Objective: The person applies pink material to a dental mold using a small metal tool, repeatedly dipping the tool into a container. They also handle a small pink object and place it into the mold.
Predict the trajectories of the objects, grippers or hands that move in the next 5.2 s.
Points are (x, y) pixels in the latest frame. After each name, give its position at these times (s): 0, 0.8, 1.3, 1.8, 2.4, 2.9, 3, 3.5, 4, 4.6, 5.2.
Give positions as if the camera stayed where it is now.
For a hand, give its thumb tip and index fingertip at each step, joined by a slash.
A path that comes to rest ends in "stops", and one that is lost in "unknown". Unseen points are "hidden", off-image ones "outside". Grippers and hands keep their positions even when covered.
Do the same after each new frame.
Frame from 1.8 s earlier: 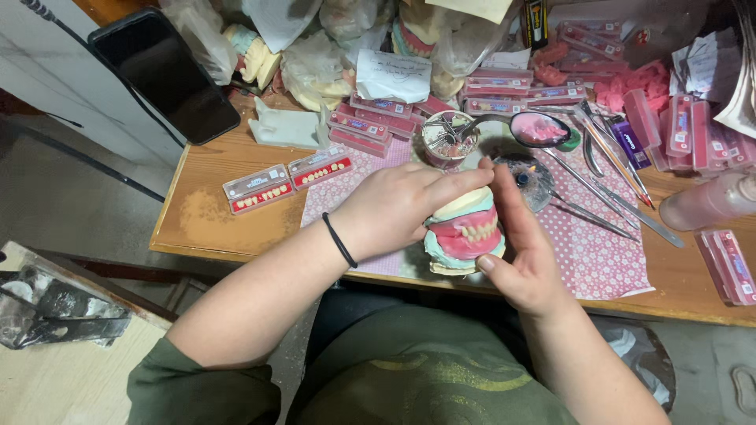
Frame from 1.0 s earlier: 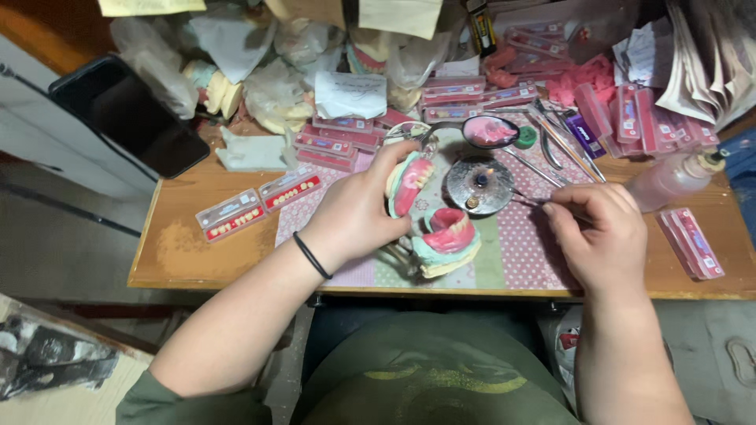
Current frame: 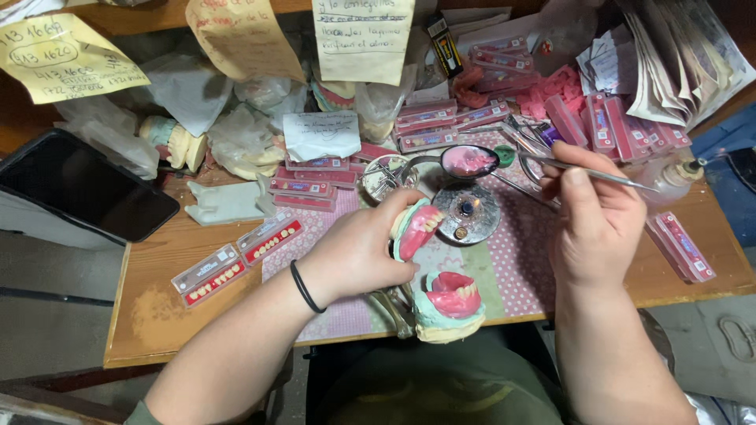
thin metal wax spatula: (587, 172) (540, 154) (532, 170) (530, 202) (530, 208) (515, 239) (517, 246) (530, 234) (546, 158) (531, 155) (547, 164)
left hand: (411, 272)/(419, 199) (408, 273)/(423, 200) (411, 272)/(424, 199) (414, 277)/(428, 205) stops
right hand: (570, 169)/(561, 149) (545, 158)/(537, 146) (562, 165)/(543, 165) (554, 196)/(535, 196) (558, 199)/(536, 202) (537, 242)/(521, 235) (538, 251)/(524, 241) (548, 234)/(529, 230) (556, 148)/(542, 147) (549, 144)/(529, 147) (557, 152)/(543, 155)

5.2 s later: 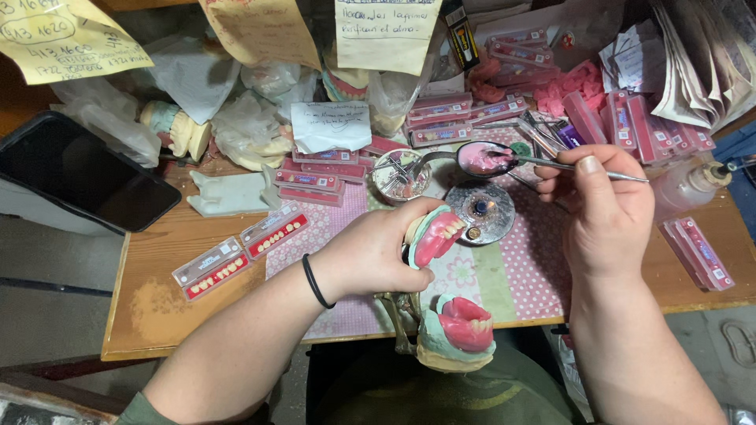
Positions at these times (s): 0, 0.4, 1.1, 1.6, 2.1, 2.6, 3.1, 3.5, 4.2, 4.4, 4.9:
thin metal wax spatula: (572, 168) (563, 165) (555, 163) (564, 185) (550, 208) (541, 247) (536, 254) (541, 256) (524, 267) (523, 265) (533, 262)
right hand: (584, 155)/(567, 157) (578, 154)/(559, 153) (581, 152)/(555, 154) (587, 179)/(567, 177) (578, 205)/(559, 201) (561, 244)/(539, 240) (562, 258)/(534, 246) (568, 261)/(542, 251) (542, 279)/(517, 263) (542, 277)/(517, 259) (557, 275)/(528, 257)

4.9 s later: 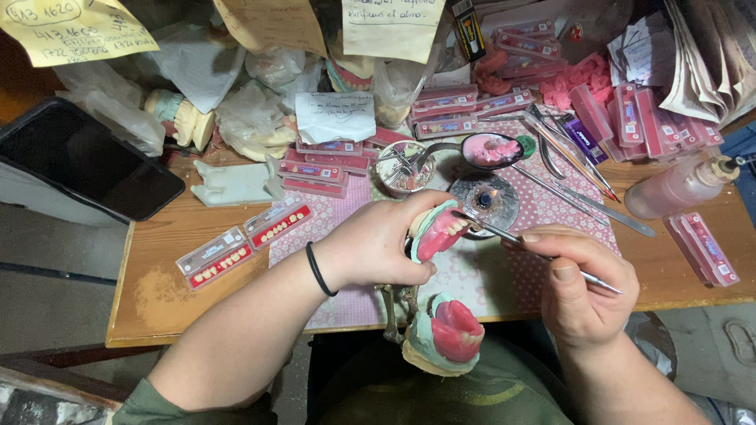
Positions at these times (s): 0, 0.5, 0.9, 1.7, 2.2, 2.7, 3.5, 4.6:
hinged dental articulator with pink denture molds: (437, 238) (439, 238) (437, 239) (438, 235) (423, 212) (378, 213) (366, 220) (365, 227)
thin metal wax spatula: (536, 250) (536, 249) (528, 251) (586, 190) (592, 195) (582, 190) (566, 170) (529, 251)
left hand: (424, 273)/(452, 201) (424, 272)/(452, 201) (426, 273)/(452, 202) (429, 269)/(454, 201) (429, 244)/(437, 176) (410, 233)/(372, 176) (399, 236)/(355, 181) (390, 242)/(351, 180)
right hand: (560, 263)/(532, 245) (557, 259)/(528, 241) (548, 262)/(519, 245) (596, 185)/(581, 177) (619, 192)/(596, 186) (607, 178)/(579, 183) (590, 159)/(564, 162) (562, 245)/(536, 244)

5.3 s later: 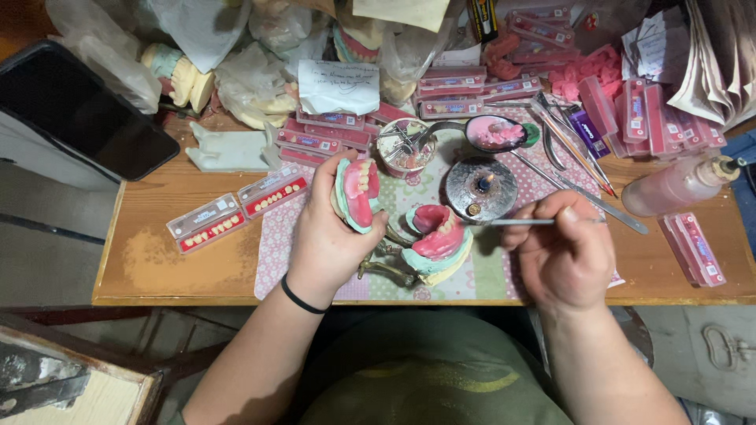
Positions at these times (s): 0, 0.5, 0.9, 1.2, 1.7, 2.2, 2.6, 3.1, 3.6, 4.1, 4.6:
thin metal wax spatula: (534, 222) (554, 201) (553, 201) (554, 201) (554, 201) (556, 214) (515, 267) (518, 262) (512, 272) (581, 167) (566, 146)
right hand: (567, 214)/(542, 213) (572, 194)/(550, 190) (572, 195)/(550, 191) (575, 196)/(553, 192) (571, 194)/(551, 192) (577, 205)/(549, 202) (533, 279)/(511, 265) (540, 271)/(517, 263) (527, 285)/(507, 272) (609, 158)/(579, 157) (584, 135)/(558, 135)

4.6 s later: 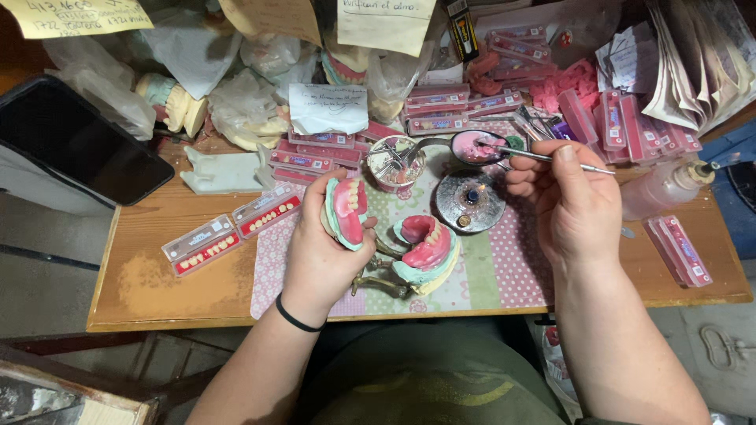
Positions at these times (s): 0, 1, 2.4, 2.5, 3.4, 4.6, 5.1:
thin metal wax spatula: (546, 158) (555, 162) (536, 158) (543, 158) (550, 165) (538, 203) (536, 202)
right hand: (562, 148)/(538, 148) (570, 151)/(548, 151) (565, 151)/(538, 149) (569, 151)/(541, 148) (560, 155)/(543, 151) (559, 193)/(536, 196) (566, 199)/(539, 194)

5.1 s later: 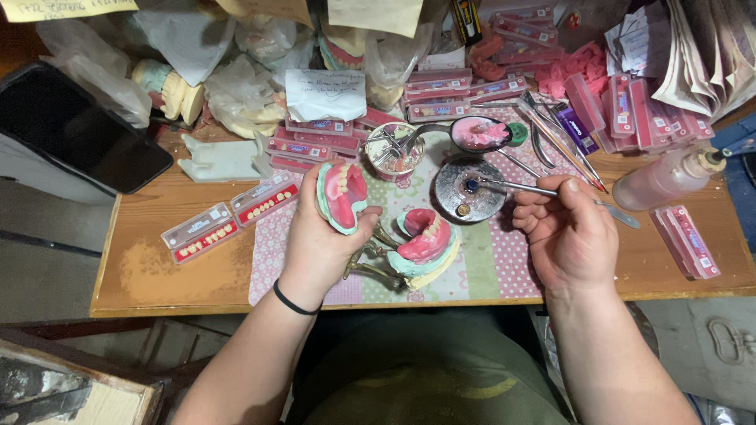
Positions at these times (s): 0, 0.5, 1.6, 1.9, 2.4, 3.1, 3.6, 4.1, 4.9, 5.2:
hinged dental articulator with pink denture molds: (345, 205) (337, 205) (336, 203) (337, 203) (337, 203) (339, 205) (336, 204) (327, 204) (321, 207) (330, 208)
thin metal wax spatula: (539, 190) (511, 245) (514, 241) (516, 255) (505, 255) (505, 230) (534, 192) (540, 192) (575, 181) (543, 205)
left hand: (365, 217)/(331, 163) (368, 212)/(335, 166) (367, 215)/(337, 167) (367, 213)/(335, 167) (365, 213)/(325, 158) (367, 216)/(330, 159) (363, 215)/(336, 167) (355, 211)/(322, 163) (350, 208)/(309, 155) (353, 212)/(314, 157)
right hand: (570, 187)/(542, 183) (546, 241)/(518, 241) (545, 243)/(518, 236) (542, 264)/(519, 253) (538, 256)/(505, 253) (533, 215)/(514, 210) (567, 181)/(551, 178) (565, 182)/(537, 185) (581, 170)/(570, 168) (561, 207)/(532, 190)

